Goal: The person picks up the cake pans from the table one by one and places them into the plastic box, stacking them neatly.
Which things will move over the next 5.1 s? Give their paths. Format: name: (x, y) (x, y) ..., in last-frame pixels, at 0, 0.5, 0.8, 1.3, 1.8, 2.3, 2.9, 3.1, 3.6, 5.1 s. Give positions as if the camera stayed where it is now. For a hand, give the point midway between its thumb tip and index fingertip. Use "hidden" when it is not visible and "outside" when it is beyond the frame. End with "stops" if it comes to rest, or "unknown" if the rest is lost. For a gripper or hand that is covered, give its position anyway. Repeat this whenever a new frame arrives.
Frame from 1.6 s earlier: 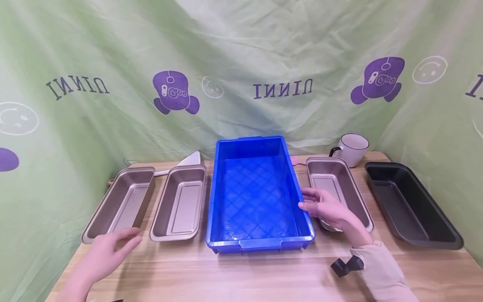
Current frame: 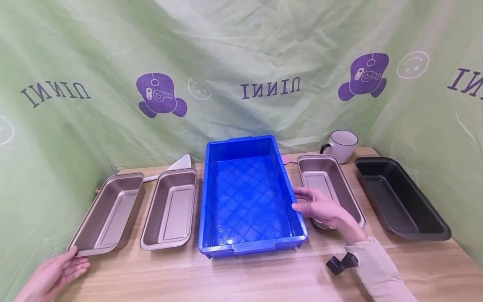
rose-gold metal loaf pan: (109, 213) (110, 213) (111, 213) (118, 213) (118, 213) (103, 200) (129, 173) (144, 165) (184, 151) (242, 179)
left hand: (75, 254) (74, 259) (77, 259) (88, 259) (93, 259) (88, 247) (113, 219) (128, 209) (166, 192) (228, 201)

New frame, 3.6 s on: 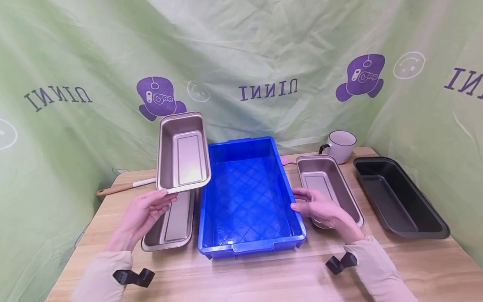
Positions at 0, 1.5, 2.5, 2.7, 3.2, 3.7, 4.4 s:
rose-gold metal loaf pan: (183, 153) (241, 179) (246, 187) stops
left hand: (166, 193) (227, 202) (229, 212) (227, 210) (203, 203) (163, 219) (135, 245)

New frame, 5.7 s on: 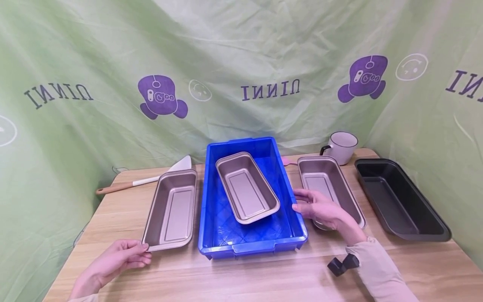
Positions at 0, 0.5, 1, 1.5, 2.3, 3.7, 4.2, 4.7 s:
rose-gold metal loaf pan: (171, 209) (176, 210) (170, 203) (161, 182) (192, 162) (242, 177) (245, 180) (244, 185)
left hand: (145, 253) (147, 251) (145, 243) (143, 222) (174, 197) (228, 201) (235, 209) (233, 219)

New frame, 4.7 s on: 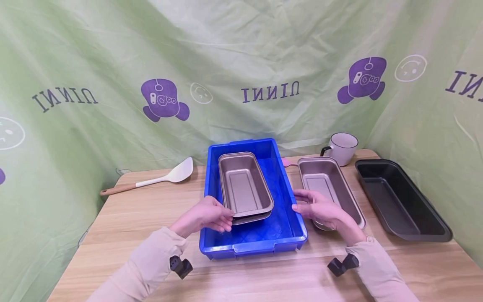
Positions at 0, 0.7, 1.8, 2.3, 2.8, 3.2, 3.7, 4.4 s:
left hand: (233, 219) (216, 199) (210, 203) stops
right hand: (292, 202) (292, 202) (292, 202) (292, 202) (293, 201) (306, 191) (345, 197) (365, 230)

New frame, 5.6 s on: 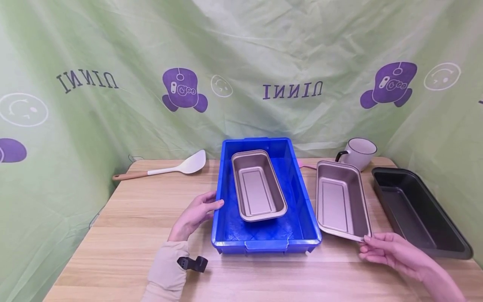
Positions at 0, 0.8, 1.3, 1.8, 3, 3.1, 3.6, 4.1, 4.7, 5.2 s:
rose-gold metal loaf pan: (343, 200) (341, 200) (338, 200) (335, 192) (339, 156) (336, 153) (315, 152) (293, 163) (274, 173) (262, 184)
right hand: (368, 247) (367, 244) (366, 241) (364, 232) (350, 197) (348, 196) (332, 195) (316, 199) (299, 202) (287, 204)

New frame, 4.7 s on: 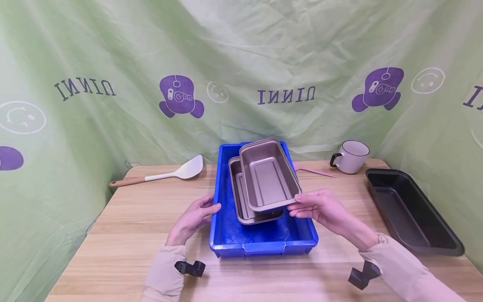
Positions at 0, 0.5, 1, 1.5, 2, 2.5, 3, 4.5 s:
rose-gold metal loaf pan: (269, 175) (259, 186) (257, 187) (255, 182) (253, 183) (253, 187) stops
right hand: (294, 202) (283, 206) (280, 208) (282, 199) (280, 208) (284, 205) (293, 199) (445, 233)

